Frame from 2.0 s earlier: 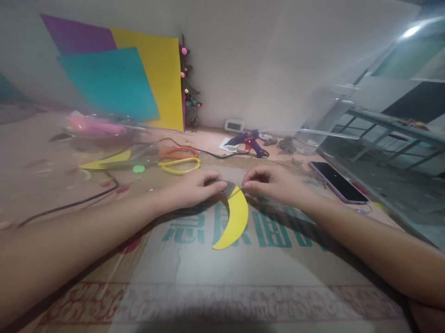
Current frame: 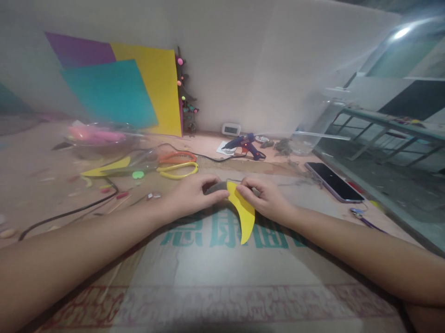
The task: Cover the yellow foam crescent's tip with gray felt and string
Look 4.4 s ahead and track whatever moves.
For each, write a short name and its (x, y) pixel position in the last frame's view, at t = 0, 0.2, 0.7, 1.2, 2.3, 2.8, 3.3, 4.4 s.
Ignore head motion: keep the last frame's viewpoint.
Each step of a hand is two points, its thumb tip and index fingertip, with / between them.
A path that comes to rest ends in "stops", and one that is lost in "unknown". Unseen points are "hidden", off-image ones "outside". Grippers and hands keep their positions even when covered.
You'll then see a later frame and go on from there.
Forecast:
yellow foam crescent with gray tip: (243, 205) (242, 209) (242, 205) (242, 206) (243, 210) (243, 201) (240, 205) (231, 205)
left hand: (230, 192)/(220, 193) (229, 193)/(219, 197) (226, 186)/(224, 185) (224, 186)/(228, 183) (224, 187)/(222, 191) (222, 180)/(225, 179) (223, 179)/(220, 185) (222, 178)/(218, 187)
right hand: (238, 187)/(245, 199) (235, 190)/(242, 201) (237, 187)/(245, 199) (237, 188)/(244, 199) (235, 191)/(241, 200) (237, 187)/(243, 197) (235, 193)/(240, 201) (241, 182)/(238, 186)

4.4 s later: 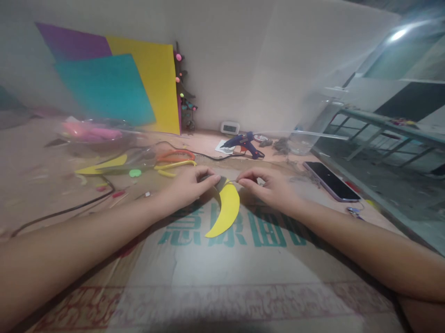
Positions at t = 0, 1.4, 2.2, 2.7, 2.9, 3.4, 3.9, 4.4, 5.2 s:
blue hot glue gun: (243, 142) (249, 139) (272, 148) (265, 178) (263, 181) (261, 184) (261, 184) (262, 183) (264, 182)
thin gray string: (233, 181) (243, 187) stops
right hand: (240, 180)/(237, 184) (251, 150)/(253, 145) (257, 159)/(254, 161) (258, 184)/(263, 192) (255, 187)/(261, 190) (250, 190)/(265, 190) (250, 190)/(263, 190) (251, 188)/(264, 189) (253, 188)/(262, 188)

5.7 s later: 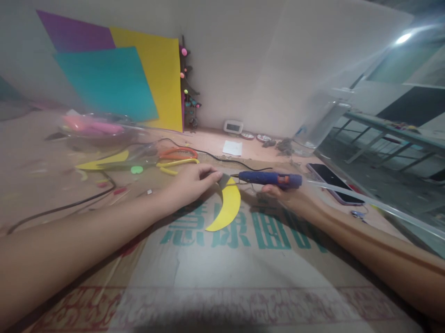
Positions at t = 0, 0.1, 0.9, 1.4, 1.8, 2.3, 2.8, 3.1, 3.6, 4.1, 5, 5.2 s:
yellow foam crescent with gray tip: (231, 201) (231, 200) (231, 201) (231, 201) (232, 201) (231, 203) (232, 210) (234, 213) (236, 204) (235, 197) (250, 199) (250, 201)
blue hot glue gun: (270, 179) (272, 174) (247, 140) stops
thin gray string: (249, 186) (249, 186) (249, 186) (249, 186) (249, 186) (237, 187) (239, 185) (238, 185) (242, 177) stops
left hand: (223, 174)/(221, 181) (223, 174)/(221, 181) (223, 174)/(221, 183) (224, 174)/(220, 183) (224, 174)/(221, 183) (225, 176)/(221, 187) (227, 181)/(222, 190) (227, 183)/(221, 193) (226, 176)/(221, 187) (222, 170)/(216, 183) (227, 182)/(220, 192) (227, 182)/(219, 193)
right hand: (258, 184)/(264, 186) (262, 178)/(270, 185) (244, 143)/(248, 148) (257, 155)/(261, 145) (242, 175)/(237, 166) (243, 183)/(242, 187) (241, 179)/(241, 182) (240, 180)/(239, 182) (248, 172)/(246, 163) (239, 187)/(241, 194) (246, 178)/(250, 190) (245, 180)/(248, 192)

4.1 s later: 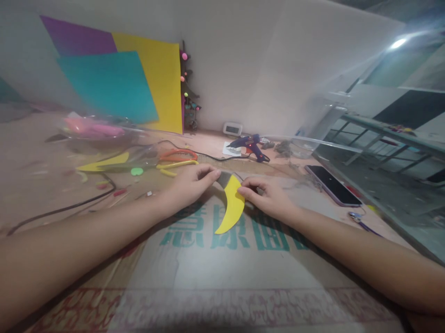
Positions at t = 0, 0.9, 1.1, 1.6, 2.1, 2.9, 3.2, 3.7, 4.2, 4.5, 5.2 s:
yellow foam crescent with gray tip: (234, 199) (249, 201) (249, 203) (249, 205) (248, 207) (247, 210) (248, 209) (245, 216) (246, 223) (247, 211) (248, 197)
thin gray string: (238, 177) (241, 176) (240, 178) (240, 179) (239, 179) (236, 183) (240, 183) (237, 187) (238, 190) (241, 183) hidden
left hand: (221, 172)/(216, 185) (227, 184)/(219, 194) (226, 184)/(218, 195) (229, 187)/(220, 196) (228, 187)/(221, 195) (229, 189)/(221, 198) (228, 188)/(220, 198) (229, 191)/(219, 201) (229, 197)/(221, 206) (229, 189)/(219, 200) (226, 179)/(214, 194)
right hand: (238, 189)/(240, 196) (245, 180)/(249, 192) (244, 182)/(247, 194) (245, 180)/(244, 185) (246, 185)/(242, 182) (241, 190)/(233, 186) (249, 180)/(240, 165) (239, 189)/(235, 191) (239, 187)/(238, 189) (244, 179)/(235, 174) (243, 182)/(245, 192)

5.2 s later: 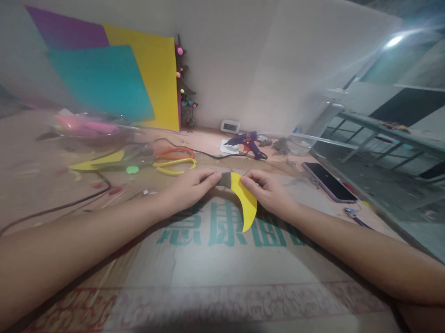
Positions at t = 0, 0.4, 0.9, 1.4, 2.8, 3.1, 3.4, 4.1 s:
yellow foam crescent with gray tip: (245, 194) (244, 189) (243, 183) (244, 183) (241, 175) (242, 179) (242, 180) (239, 168)
left hand: (223, 177)/(211, 192) (221, 173)/(212, 189) (219, 170)/(213, 185) (222, 176)/(214, 187) (219, 172)/(217, 179) (219, 175)/(217, 185) (217, 168)/(217, 183) (212, 158)/(209, 179)

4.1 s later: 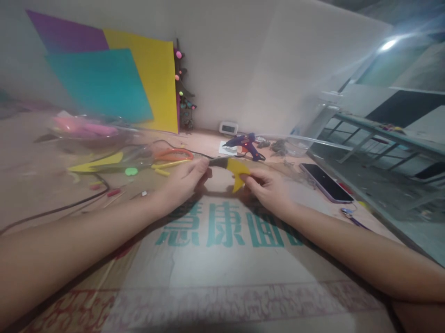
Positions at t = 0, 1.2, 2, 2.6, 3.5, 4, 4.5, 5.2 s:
yellow foam crescent with gray tip: (237, 169) (240, 177) (239, 171) (236, 172) (242, 164) stops
thin gray string: hidden (245, 179) (242, 186) (243, 184) (238, 193) hidden hidden hidden
left hand: (210, 159)/(207, 181) (222, 178)/(211, 189) (221, 178)/(213, 187) (221, 177)/(212, 187) (219, 174)/(210, 182) (222, 183)/(212, 187) stops
right hand: (243, 176)/(238, 183) (248, 176)/(234, 157) (237, 187)/(232, 181) (242, 184)/(236, 188) (238, 178)/(236, 184) (234, 183)/(231, 181) (235, 183)/(233, 184) (234, 186)/(231, 186)

